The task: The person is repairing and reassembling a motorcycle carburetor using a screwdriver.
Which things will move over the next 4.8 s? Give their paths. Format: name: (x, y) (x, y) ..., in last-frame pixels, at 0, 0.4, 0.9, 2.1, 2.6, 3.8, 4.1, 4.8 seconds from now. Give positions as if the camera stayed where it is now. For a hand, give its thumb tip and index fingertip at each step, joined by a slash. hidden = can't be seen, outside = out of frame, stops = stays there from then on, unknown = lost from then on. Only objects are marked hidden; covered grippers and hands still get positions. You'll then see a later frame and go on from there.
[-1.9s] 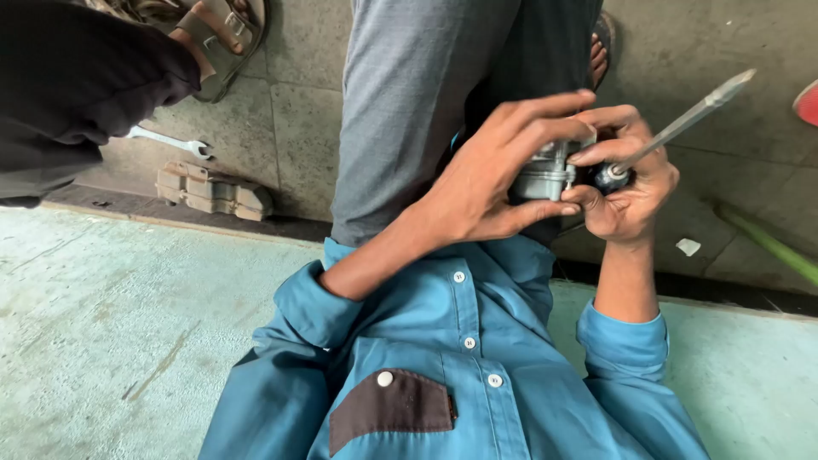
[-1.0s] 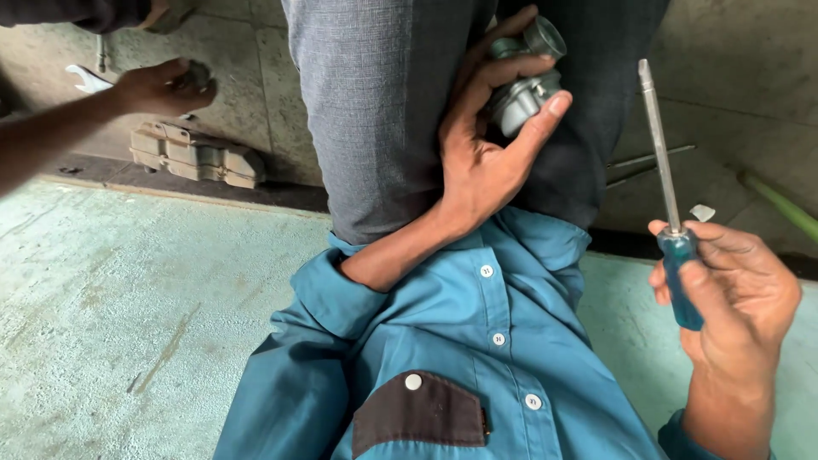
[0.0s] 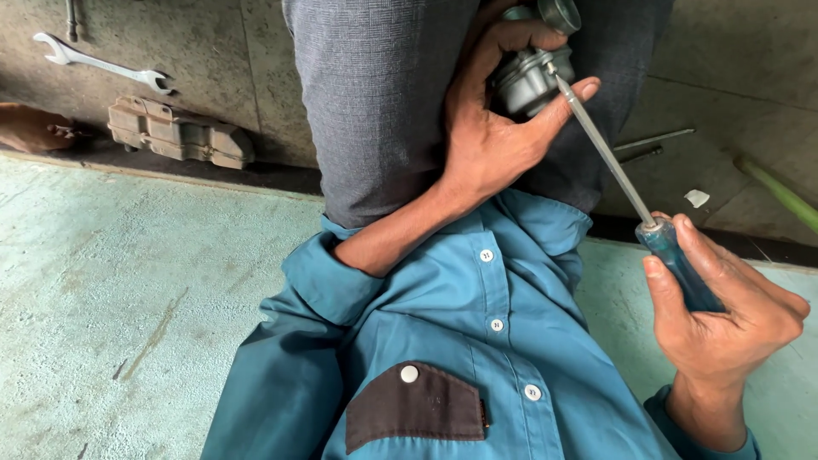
grey metal carburetor: (534, 59) (528, 61) (529, 49) (528, 52) (511, 55) (515, 57) (518, 60) (523, 73)
long screwdriver with blue handle: (634, 198) (626, 198) (628, 207) (681, 220) (672, 213) (661, 205) (666, 210) (657, 223)
left hand: (591, 84)/(552, 48) (585, 80)/(550, 44) (577, 71)/(547, 44) (585, 80)/(537, 41) (565, 81)/(520, 55) (573, 72)/(529, 39) (573, 75)/(527, 43) (575, 89)/(531, 59)
right hand: (656, 249)/(682, 220) (647, 255)/(674, 226) (665, 279)/(700, 246) (715, 306)/(739, 279) (758, 330)/(782, 288) (710, 286)/(762, 267) (689, 264)/(754, 262) (656, 293)/(740, 300)

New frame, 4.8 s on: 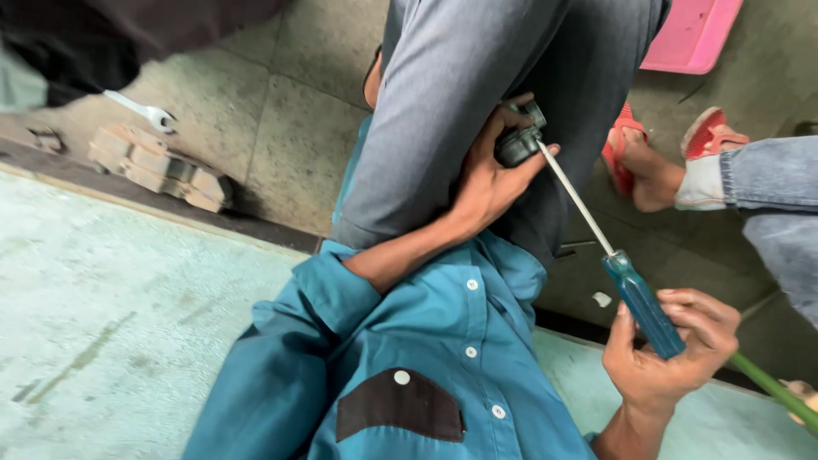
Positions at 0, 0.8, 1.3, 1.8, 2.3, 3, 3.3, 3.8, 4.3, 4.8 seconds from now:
long screwdriver with blue handle: (608, 248) (608, 251) (612, 264) (599, 250) (586, 247) (595, 257) (595, 254) (587, 249) (583, 252) (590, 251)
right hand: (610, 300)/(666, 305) (623, 296)/(656, 294) (620, 308)/(657, 313) (607, 303)/(650, 300) (588, 300)/(635, 302) (589, 307)/(638, 295) (595, 307)/(630, 307) (581, 309)/(624, 302) (583, 313)/(627, 310) (588, 310)/(636, 305)

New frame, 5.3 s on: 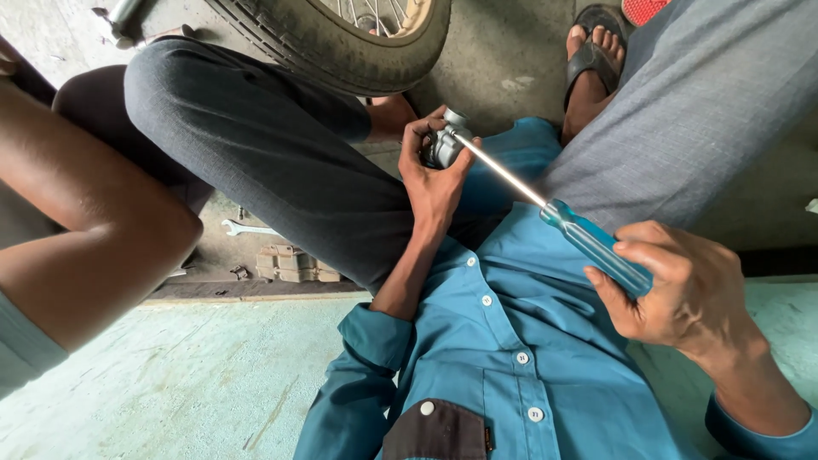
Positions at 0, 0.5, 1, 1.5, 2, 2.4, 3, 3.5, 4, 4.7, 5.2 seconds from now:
grey metal carburetor: (445, 139) (441, 121) (419, 108) (417, 111) (414, 108) (410, 113) (399, 114) (401, 121) (399, 121) (408, 124) (406, 129)
long screwdriver with blue handle: (553, 211) (592, 253) (590, 242) (574, 239) (571, 235) (579, 229) (583, 222) (584, 229) (577, 222) (577, 215) (560, 229)
left hand: (476, 141)/(444, 126) (484, 135)/(437, 114) (468, 122)/(417, 102) (465, 120)/(411, 96) (461, 119)/(408, 102) (457, 124)/(407, 106) (447, 122)/(396, 105) (446, 129)/(396, 110) (444, 128)/(394, 108) (452, 125)/(403, 111) (447, 133)/(398, 117)
right hand: (587, 267)/(632, 242) (637, 322)/(687, 318) (637, 310)/(654, 292) (623, 307)/(642, 286) (597, 289)/(644, 266) (630, 297)/(662, 248) (632, 284)/(656, 264) (633, 291)/(671, 256) (618, 259)/(640, 225) (641, 253)/(638, 224) (598, 263)/(607, 242)

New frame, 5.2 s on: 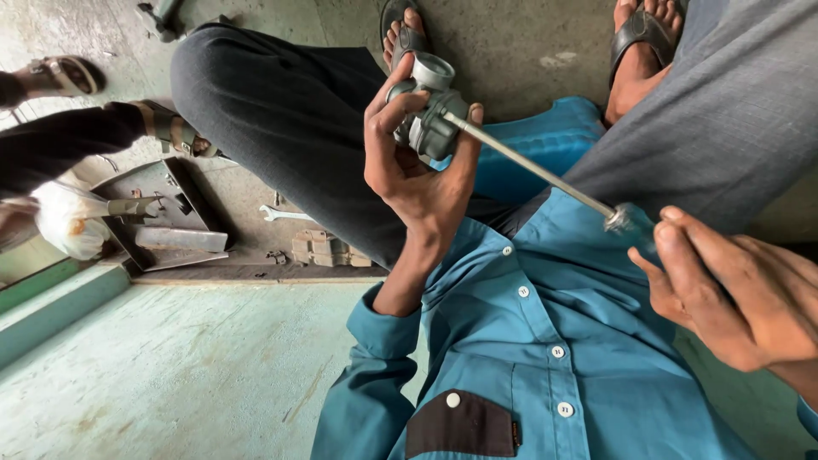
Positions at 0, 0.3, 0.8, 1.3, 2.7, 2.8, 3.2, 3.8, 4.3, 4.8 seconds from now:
grey metal carburetor: (429, 109) (431, 107) (429, 97) (447, 71) (505, 87) (502, 87) (481, 78) outside outside outside
long screwdriver with blue handle: (606, 212) (604, 197) (581, 177) (587, 144) (557, 31) (561, 24) (464, 97) (535, 115) (544, 131) (538, 128)
left hand: (476, 110)/(420, 96) (476, 107)/(424, 91) (474, 103)/(422, 52) (494, 68)/(438, 28) (480, 70)/(509, 30) (438, 70)/(496, 15) (454, 24)/(492, 25) outside outside outside
right hand: (650, 250)/(664, 227) (643, 240)/(659, 198) (621, 228)/(630, 180) (619, 188)/(621, 149) (487, 145)/(559, 81) (491, 139)/(564, 65) (517, 147)/(521, 96) (577, 165)/(591, 128) (575, 164)/(590, 138) (569, 161)/(574, 141)

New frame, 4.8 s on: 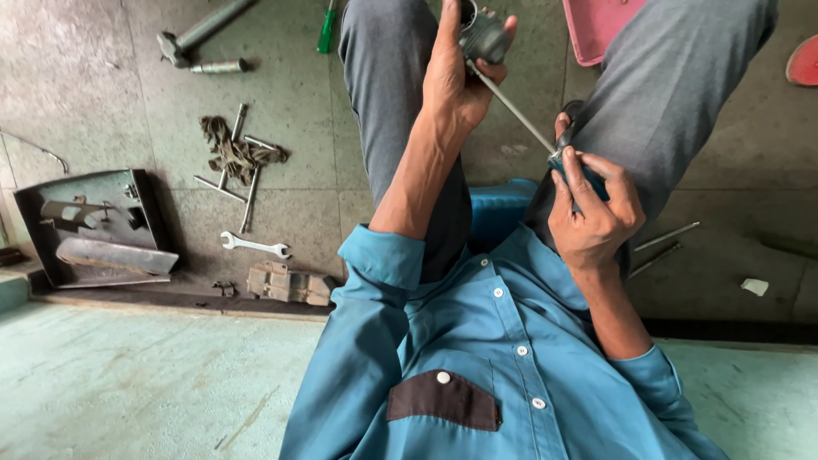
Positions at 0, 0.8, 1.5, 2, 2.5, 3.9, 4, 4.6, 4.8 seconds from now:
grey metal carburetor: (481, 33) (473, 38) (473, 39) (474, 40) (476, 32) (469, 31) (470, 35) (465, 34) (463, 34)
long screwdriver with blue handle: (542, 138) (532, 133) (528, 126) (527, 129) (552, 125) (525, 118) stops
left hand: (446, 6)/(479, 11) (465, 13)/(478, 14) (463, 13)/(481, 15) outside/(476, 8) outside/(481, 3) (446, 1)/(467, 2) (452, 7)/outside (463, 9)/(467, 7) (460, 10)/(468, 6)
right hand: (555, 168)/(565, 147) (545, 165)/(548, 137) (537, 160)/(544, 133) (546, 167)/(561, 129) (563, 164)/(570, 135) (549, 158)/(559, 124) (549, 149)/(558, 118) (549, 150)/(559, 118) (543, 153)/(555, 123)

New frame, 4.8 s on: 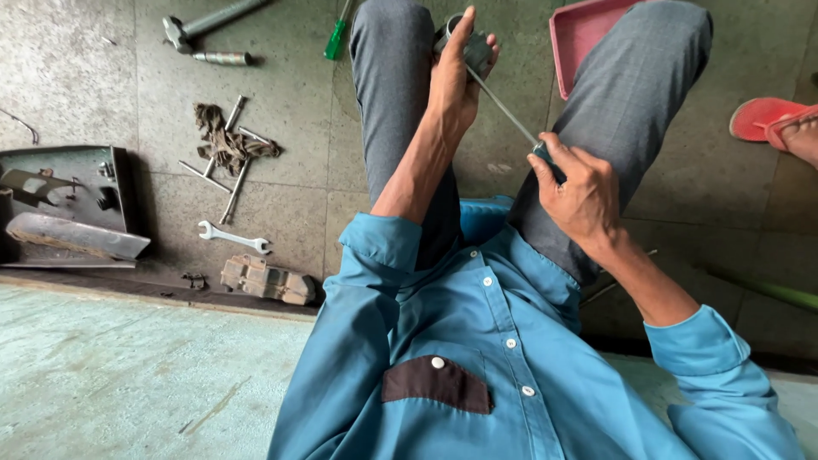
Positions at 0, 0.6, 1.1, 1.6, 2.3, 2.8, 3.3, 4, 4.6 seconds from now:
grey metal carburetor: (467, 46) (470, 42) (505, 73) (499, 78) (479, 64) (475, 63) (474, 64) stops
long screwdriver with blue handle: (519, 125) (520, 123) (570, 19) (525, 53) (555, 138) (546, 137) (543, 133) (535, 131) (533, 133)
left hand: (467, 24)/(472, 23) (466, 7)/(474, 19) (491, 30)/(525, 39) (499, 39)/(513, 44) (470, 37)/(470, 27) (469, 38)/(468, 26) (469, 41)/(469, 26) (470, 41)/(456, 26) (473, 42)/(460, 30)
right hand: (533, 156)/(545, 130) (533, 156)/(542, 134) (514, 107)/(551, 74) (509, 115)/(537, 76) (568, 176)/(580, 154) (562, 174)/(572, 151) (561, 174)/(569, 151) (548, 175)/(561, 150) (540, 175)/(563, 145)

